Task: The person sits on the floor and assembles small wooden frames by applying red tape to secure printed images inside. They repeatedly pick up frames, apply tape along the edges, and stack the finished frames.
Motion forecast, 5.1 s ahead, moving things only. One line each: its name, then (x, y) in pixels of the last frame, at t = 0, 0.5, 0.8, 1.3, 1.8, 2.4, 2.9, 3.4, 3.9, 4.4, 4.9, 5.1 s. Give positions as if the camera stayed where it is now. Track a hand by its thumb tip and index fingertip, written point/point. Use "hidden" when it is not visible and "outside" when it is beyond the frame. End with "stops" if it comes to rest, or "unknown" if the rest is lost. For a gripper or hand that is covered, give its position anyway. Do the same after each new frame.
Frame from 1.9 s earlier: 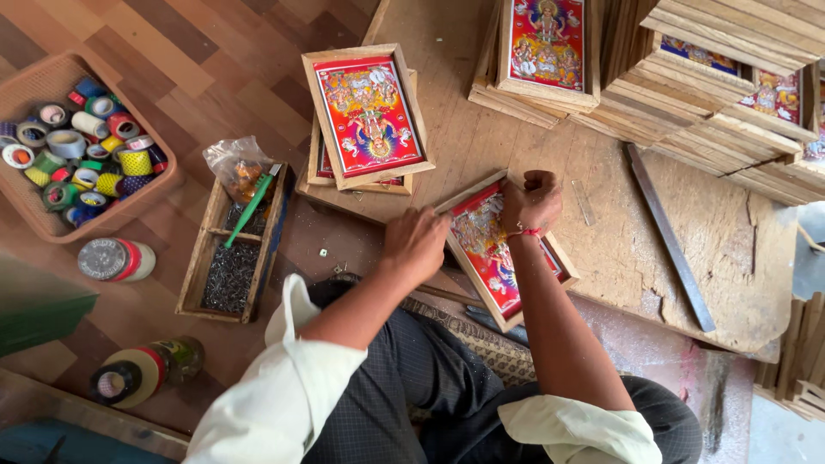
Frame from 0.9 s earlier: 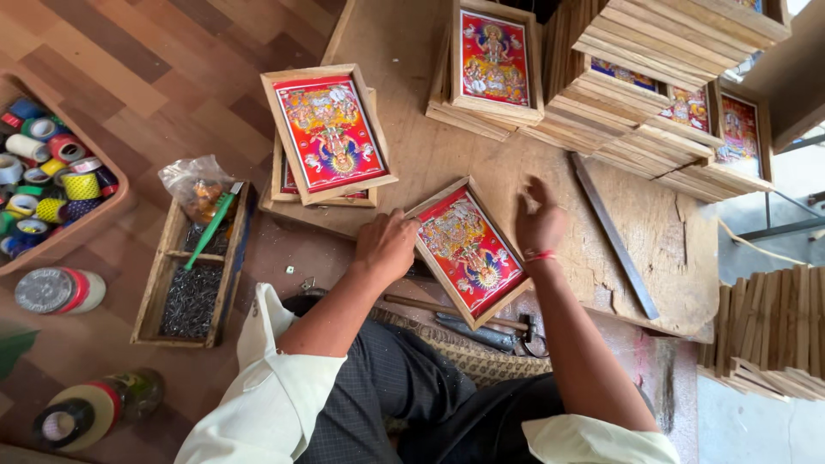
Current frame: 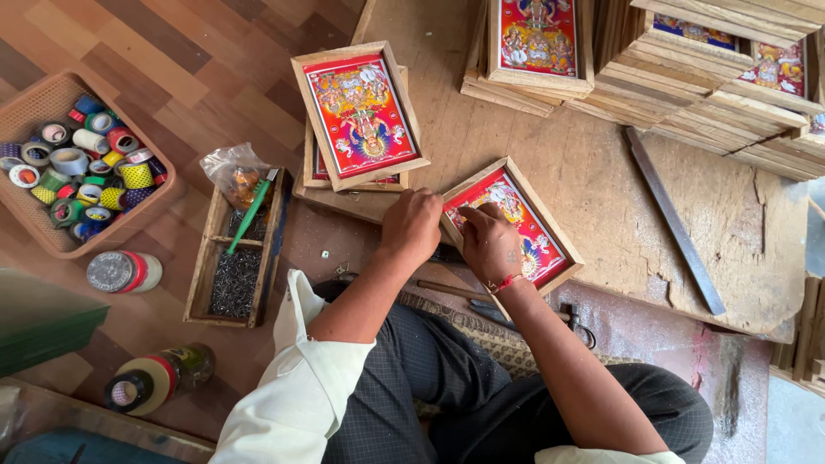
wooden frame with red deity print: (508, 235) (509, 234) (502, 237) (512, 235) (509, 235) (491, 174) (357, 107) stops
wooden frame with red deity print: (540, 31) (540, 31) (540, 31) (540, 31) (540, 31) (540, 31) (540, 31) outside (567, 196) (521, 235) (516, 241) (516, 241)
red tape roll: hidden hidden hidden hidden hidden hidden hidden (481, 231) (433, 176) (464, 199) (504, 227) (502, 228)
left hand: (425, 217)/(432, 212) (427, 220)/(434, 215) (425, 214)/(433, 213) (431, 217)/(436, 213) (430, 214)/(437, 212) (440, 235)/(443, 225) (464, 283)/(474, 275) (480, 236)/(487, 220) (445, 180)/(431, 150) (473, 199)/(468, 171) (497, 235)/(511, 206) (496, 236)/(511, 207)
right hand: (468, 224)/(461, 212) (467, 226)/(459, 216) (532, 198)/(527, 189) (469, 222)/(453, 188) (499, 189)/(492, 172) (486, 224)/(495, 209) (403, 107)/(415, 82) (574, 53)/(570, 58) (656, 234)/(643, 237) (509, 314)/(516, 295) (538, 226)/(521, 222) (530, 228)/(522, 226)

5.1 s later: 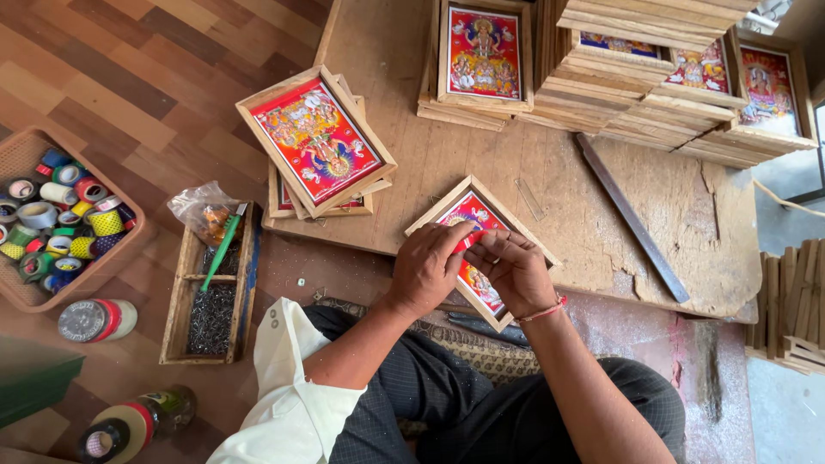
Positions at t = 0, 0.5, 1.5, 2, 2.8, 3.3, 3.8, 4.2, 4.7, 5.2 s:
red tape roll: (467, 240) (424, 233) hidden hidden hidden hidden hidden hidden hidden hidden
left hand: (460, 248)/(470, 219) (421, 238)/(430, 222) (412, 250)/(414, 253) (419, 250)/(420, 248) (423, 249)/(424, 244) (423, 248)/(425, 243) (416, 234)/(419, 224) (413, 237)/(418, 226) (410, 236)/(418, 229) (415, 242)/(423, 231)
right hand: (495, 237)/(487, 236) (484, 189)/(486, 184) (473, 193)/(480, 188) (489, 194)/(508, 162) (467, 227)/(448, 205) (525, 191)/(533, 177) (500, 208)/(496, 192) (449, 239)/(440, 227) (474, 217)/(469, 210) (455, 234)/(439, 205)

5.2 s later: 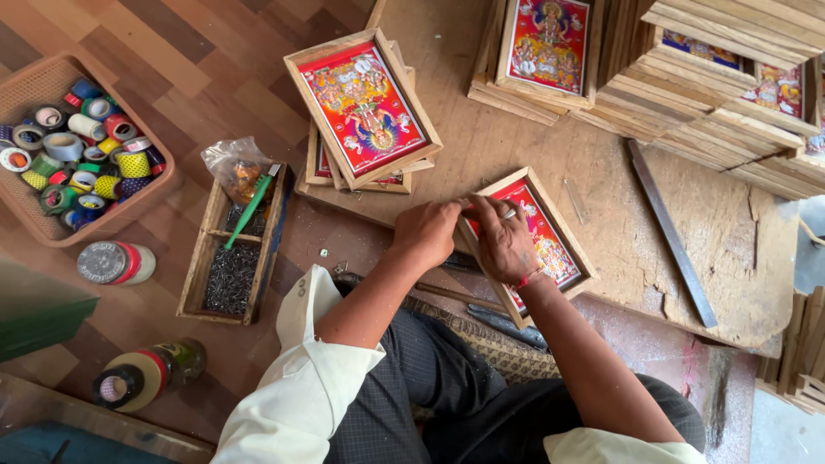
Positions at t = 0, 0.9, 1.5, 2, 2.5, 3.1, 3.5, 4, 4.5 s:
wooden frame with red deity print: (523, 246) (523, 242) (510, 245) stops
red tape roll: hidden (458, 205) (474, 203) (496, 220) (480, 220) hidden hidden hidden hidden
left hand: (444, 227)/(454, 218) (454, 210)/(464, 183) (479, 208)/(480, 174) (487, 222)/(507, 187) (476, 218)/(486, 197) (435, 228)/(439, 226) (428, 233)/(432, 234) (435, 236)/(436, 234) (440, 234)/(441, 232)
right hand: (487, 226)/(476, 193) (542, 187)/(532, 160) (512, 303)/(517, 299) (535, 223)/(519, 219) (517, 199)/(514, 197) (504, 181)/(508, 178) (504, 182)/(508, 178) (510, 176)/(530, 159) (516, 191)/(506, 161)

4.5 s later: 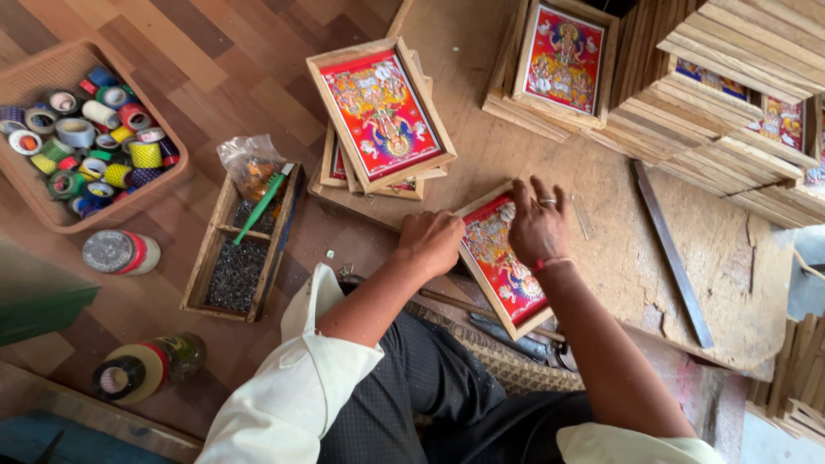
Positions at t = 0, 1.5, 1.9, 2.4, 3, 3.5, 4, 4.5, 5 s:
wooden frame with red deity print: (514, 258) (524, 256) (524, 254) (525, 255) (527, 253) (483, 139) (377, 101) stops
wooden frame with red deity print: (566, 59) (566, 59) (566, 59) (566, 59) (566, 59) (566, 59) (566, 54) (603, 72) (602, 188)
red tape roll: hidden hidden hidden hidden hidden hidden hidden (488, 244) (459, 200)
left hand: (446, 243)/(447, 241) (448, 229)/(456, 220) (448, 230)/(458, 220) (452, 234)/(460, 223) (452, 229)/(465, 214) (470, 283)/(479, 268) (485, 281)/(492, 268) (489, 251)/(489, 240) (475, 209)/(467, 186)
right hand: (523, 205)/(515, 175) (482, 241)/(475, 231) (577, 212)/(582, 199) (482, 237)/(475, 206) (494, 246)/(502, 227) (439, 155)/(442, 136) (502, 73)/(537, 56) (685, 144)/(663, 148) (656, 252)/(643, 245)

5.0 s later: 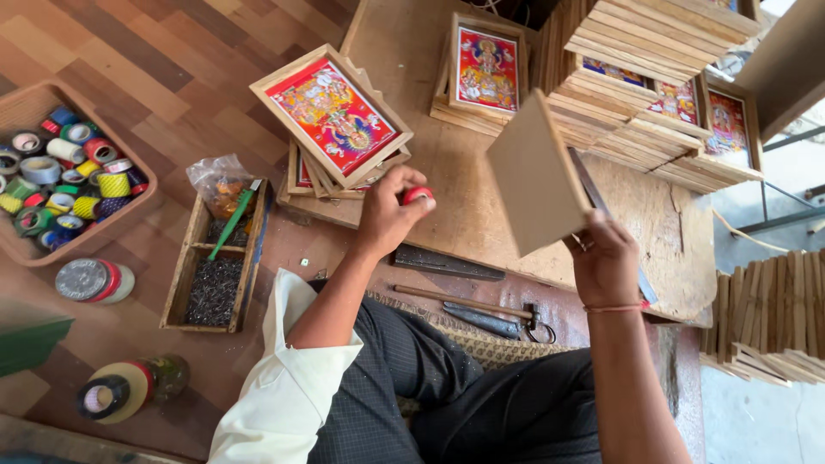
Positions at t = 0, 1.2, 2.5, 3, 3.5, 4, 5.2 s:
wooden frame with red deity print: (541, 174) (479, 247) (480, 250) (482, 250) (485, 245) stops
red tape roll: (416, 197) (462, 228) hidden hidden hidden hidden hidden
left hand: (432, 204)/(422, 184) (453, 235)/(465, 207) (411, 233)/(422, 227) (417, 236)/(422, 231) (422, 237)/(422, 233) (421, 234)/(423, 232) (412, 225)/(416, 216)
right hand: (593, 223)/(581, 219) (483, 226)/(479, 225) (477, 193)/(481, 194) (485, 192)/(513, 182) (469, 215)/(461, 191) (443, 227)/(444, 197) (448, 229)/(440, 220)

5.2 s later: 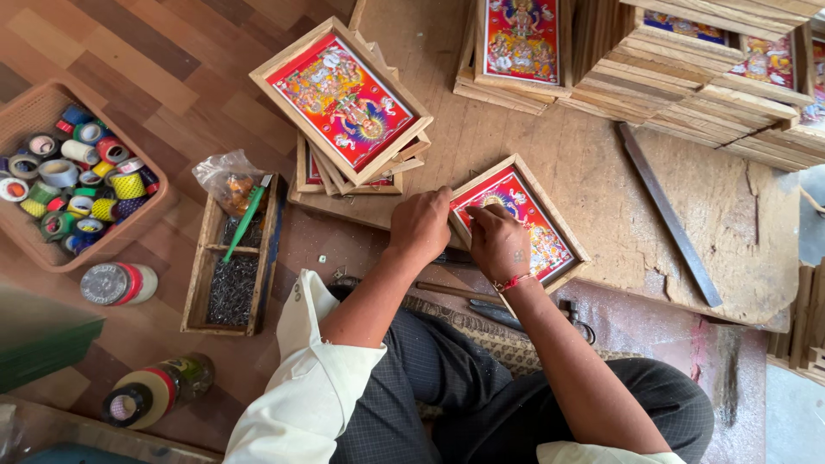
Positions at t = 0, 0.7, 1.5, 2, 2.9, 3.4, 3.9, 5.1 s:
wooden frame with red deity print: (516, 233) (513, 232) (521, 229) (516, 213) (512, 246) stops
left hand: (436, 213)/(441, 204) (438, 215)/(444, 210) (442, 209)/(452, 190) (466, 191)/(461, 155) (483, 217)/(507, 179) (454, 206)/(469, 190) (435, 219)/(449, 215) (449, 227)/(449, 224)
right hand: (475, 219)/(467, 209) (542, 189)/(545, 168) (533, 179)/(525, 154) (539, 285)/(528, 267) (525, 212)/(515, 215) (530, 174)/(535, 172) (515, 180)/(522, 181) (490, 216)/(483, 189)

